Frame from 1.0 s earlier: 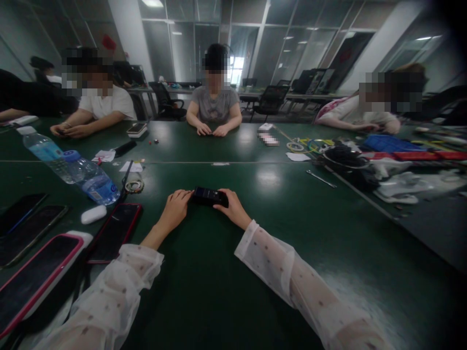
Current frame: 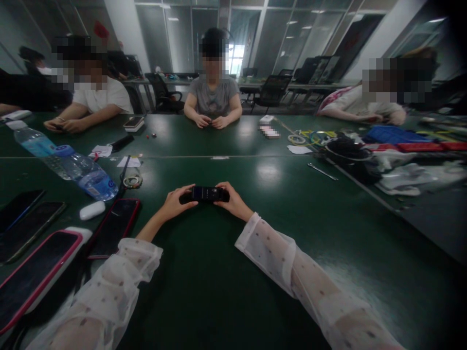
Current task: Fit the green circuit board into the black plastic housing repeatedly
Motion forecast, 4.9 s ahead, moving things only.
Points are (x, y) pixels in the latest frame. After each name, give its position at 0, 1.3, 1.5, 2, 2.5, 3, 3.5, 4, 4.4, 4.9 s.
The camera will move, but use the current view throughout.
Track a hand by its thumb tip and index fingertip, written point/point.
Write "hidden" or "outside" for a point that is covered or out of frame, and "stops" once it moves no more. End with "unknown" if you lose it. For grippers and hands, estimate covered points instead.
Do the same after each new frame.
black plastic housing: (209, 193) (210, 195) (209, 196) (209, 196) (209, 195) (208, 193) (210, 190) (211, 190) (211, 188) (217, 181)
right hand: (215, 203)/(217, 189) (215, 203)/(213, 188) (215, 204)/(214, 188) (215, 203)/(213, 188) (214, 204)/(213, 189) (214, 201)/(214, 187) (215, 197)/(217, 182) (217, 198)/(217, 182) (216, 197)/(219, 184) (221, 191)/(227, 179)

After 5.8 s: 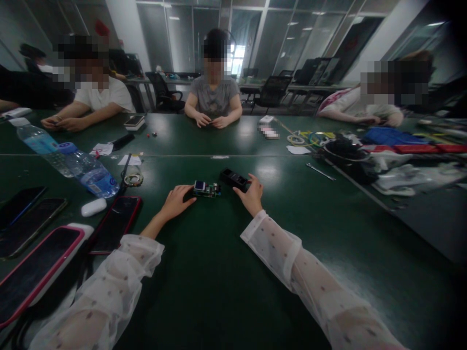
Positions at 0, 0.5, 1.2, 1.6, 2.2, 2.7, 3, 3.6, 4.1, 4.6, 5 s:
black plastic housing: (236, 180) (235, 180) (235, 180) (229, 177) (211, 186) (211, 189) stops
right hand: (235, 186)/(248, 175) (236, 186)/(247, 176) (237, 186)/(245, 178) (233, 185)/(240, 175) (217, 193)/(219, 179) (215, 199)/(218, 179) (216, 198)/(218, 180) (217, 197)/(217, 183) stops

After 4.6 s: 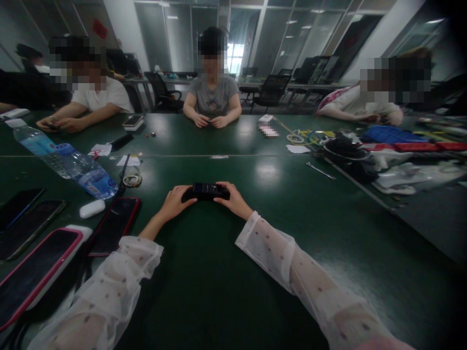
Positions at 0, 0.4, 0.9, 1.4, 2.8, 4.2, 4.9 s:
black plastic housing: (210, 191) (210, 191) (211, 188) (219, 177) (235, 180) (208, 191) (208, 191)
right hand: (216, 199)/(216, 185) (216, 200)/(215, 185) (216, 198)/(217, 185) (224, 188)/(230, 176) (234, 186)/(245, 178) (214, 197)/(216, 181) (214, 201)/(216, 184)

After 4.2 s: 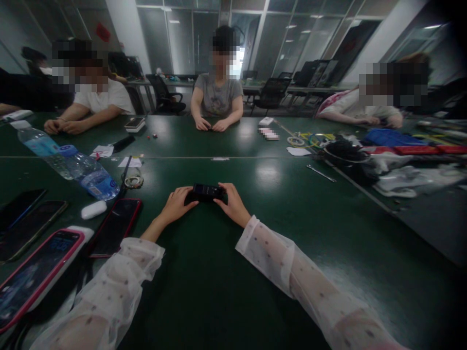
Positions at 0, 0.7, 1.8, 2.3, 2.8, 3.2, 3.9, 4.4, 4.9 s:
black plastic housing: (209, 193) (210, 193) (214, 190) (228, 179) (232, 183) (232, 184) (220, 182) (212, 188) (211, 194)
right hand: (216, 199)/(217, 183) (215, 203)/(217, 186) (217, 199)/(220, 185) (229, 190)/(239, 181) (232, 191)/(241, 182) (232, 189)/(242, 181) (225, 190)/(232, 178) (217, 197)/(221, 182) (215, 199)/(221, 181)

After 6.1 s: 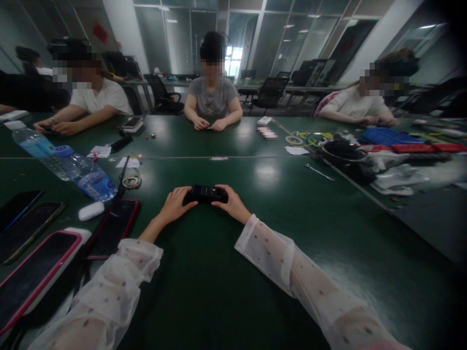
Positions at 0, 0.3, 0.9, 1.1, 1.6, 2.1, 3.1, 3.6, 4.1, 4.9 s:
left hand: (196, 202)/(193, 189) (196, 201)/(193, 188) (196, 202)/(194, 189) (196, 202)/(193, 189) (183, 192)/(183, 181) (184, 197)/(190, 190) stops

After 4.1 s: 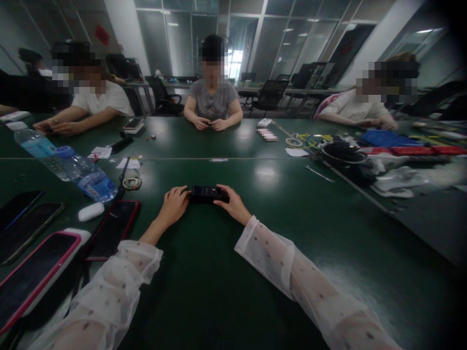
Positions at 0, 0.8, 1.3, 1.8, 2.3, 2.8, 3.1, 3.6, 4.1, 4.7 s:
black plastic housing: (209, 193) (210, 194) (209, 194) (211, 186) (232, 181) (234, 183) (234, 183) (228, 180) (210, 188) (209, 194)
right hand: (215, 202)/(216, 186) (215, 202)/(217, 187) (214, 203)/(216, 187) (218, 196)/(223, 182) (234, 189)/(242, 181) (233, 189)/(249, 178) (234, 191)/(245, 179) (230, 188)/(238, 179) (217, 197)/(221, 183) (213, 202)/(217, 185)

